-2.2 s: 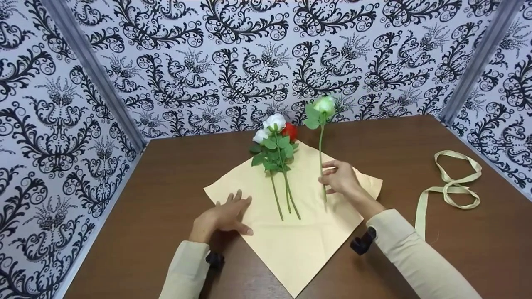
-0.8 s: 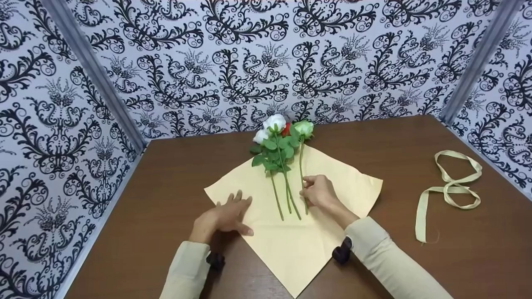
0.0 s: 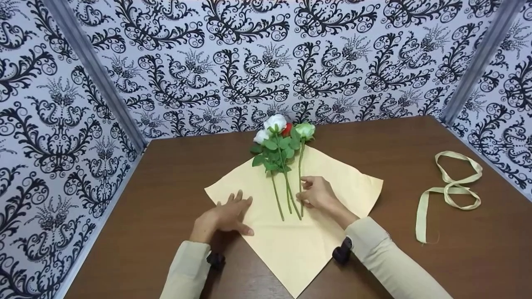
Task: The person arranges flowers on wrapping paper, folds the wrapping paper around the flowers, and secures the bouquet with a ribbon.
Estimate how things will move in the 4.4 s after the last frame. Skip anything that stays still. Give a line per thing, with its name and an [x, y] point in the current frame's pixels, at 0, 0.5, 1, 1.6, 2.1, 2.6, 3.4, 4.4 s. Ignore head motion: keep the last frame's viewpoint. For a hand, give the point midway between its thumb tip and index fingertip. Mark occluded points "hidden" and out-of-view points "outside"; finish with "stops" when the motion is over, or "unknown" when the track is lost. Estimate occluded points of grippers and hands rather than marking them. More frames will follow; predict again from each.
yellow and green wrapping paper: [294, 208] [294, 208] [294, 208] [294, 208] [294, 202] [294, 193] stops
left hand: [254, 216] [254, 217] [257, 221] [255, 230] [254, 230] [251, 203] [249, 207] [252, 209]
right hand: [301, 188] [304, 192] [313, 201] [309, 240] [317, 239] [318, 202] [321, 198] unknown

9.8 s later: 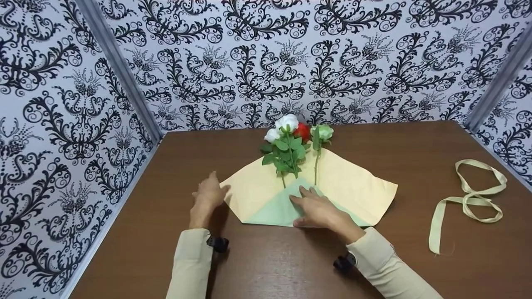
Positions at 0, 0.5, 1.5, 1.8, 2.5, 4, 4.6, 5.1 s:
yellow and green wrapping paper: [305, 193] [306, 192] [308, 191] [309, 191] [314, 190] [320, 190] stops
left hand: [223, 181] [221, 185] [234, 179] [236, 169] [255, 154] [308, 156] [288, 160] [284, 177]

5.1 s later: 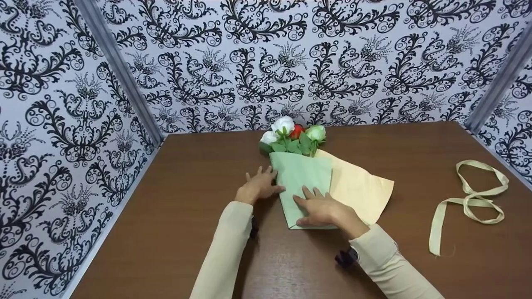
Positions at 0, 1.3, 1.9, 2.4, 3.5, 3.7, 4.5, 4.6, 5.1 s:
left hand: [283, 179] [277, 172] [277, 171] [276, 168] stops
right hand: [297, 212] [283, 220] unknown

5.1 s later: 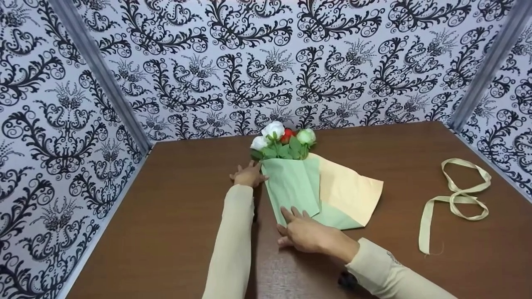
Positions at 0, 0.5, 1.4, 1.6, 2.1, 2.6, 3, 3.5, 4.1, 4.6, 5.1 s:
yellow and green wrapping paper: [311, 193] [311, 193] [311, 192] [311, 193] [311, 193] [311, 193] [311, 194] [310, 193] [302, 194] [297, 193] [296, 193]
left hand: [267, 170] [267, 170] [290, 179] [297, 188] [299, 194] [302, 194] [305, 204] unknown
right hand: [280, 237] [285, 249] [301, 220] [327, 192] [371, 179] [377, 189] [372, 196] [357, 180] [326, 165] [299, 176] [284, 203]

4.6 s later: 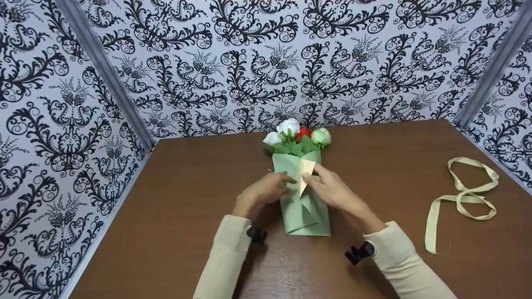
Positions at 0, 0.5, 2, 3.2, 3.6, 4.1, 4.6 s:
left hand: [297, 189] [280, 178] [323, 224] [322, 216] stops
right hand: [304, 174] [288, 201] [315, 205] [317, 209] [321, 201] [323, 184] [322, 176]

